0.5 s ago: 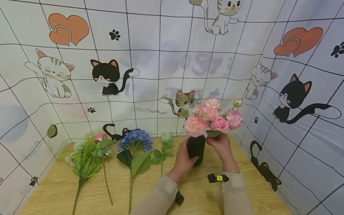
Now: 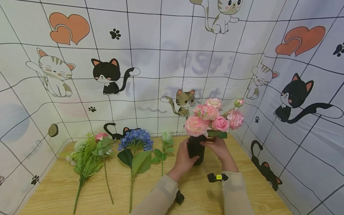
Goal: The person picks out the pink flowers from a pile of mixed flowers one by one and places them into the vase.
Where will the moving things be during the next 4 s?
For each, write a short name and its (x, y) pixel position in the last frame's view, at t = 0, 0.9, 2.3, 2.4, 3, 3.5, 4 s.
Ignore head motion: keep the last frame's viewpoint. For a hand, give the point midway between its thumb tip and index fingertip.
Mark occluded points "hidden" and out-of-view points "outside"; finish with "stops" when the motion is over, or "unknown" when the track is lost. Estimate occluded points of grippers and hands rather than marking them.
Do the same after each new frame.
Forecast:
left hand: (196, 146) (195, 148) (142, 159) (135, 161) (108, 162) (103, 170) (106, 165)
right hand: (206, 135) (200, 140) (201, 139) (201, 139) (201, 139) (200, 139) (204, 139)

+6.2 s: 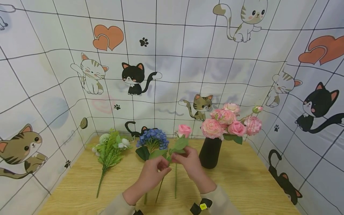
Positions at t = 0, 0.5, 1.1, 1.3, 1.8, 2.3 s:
pink rose with leafy stem: (173, 153) (204, 138) (257, 131) (266, 133) (263, 132) hidden
left hand: (173, 168) (178, 170) (198, 160) (203, 157) (209, 146) unknown
right hand: (175, 150) (203, 137) (253, 126) (263, 126) (264, 125) unknown

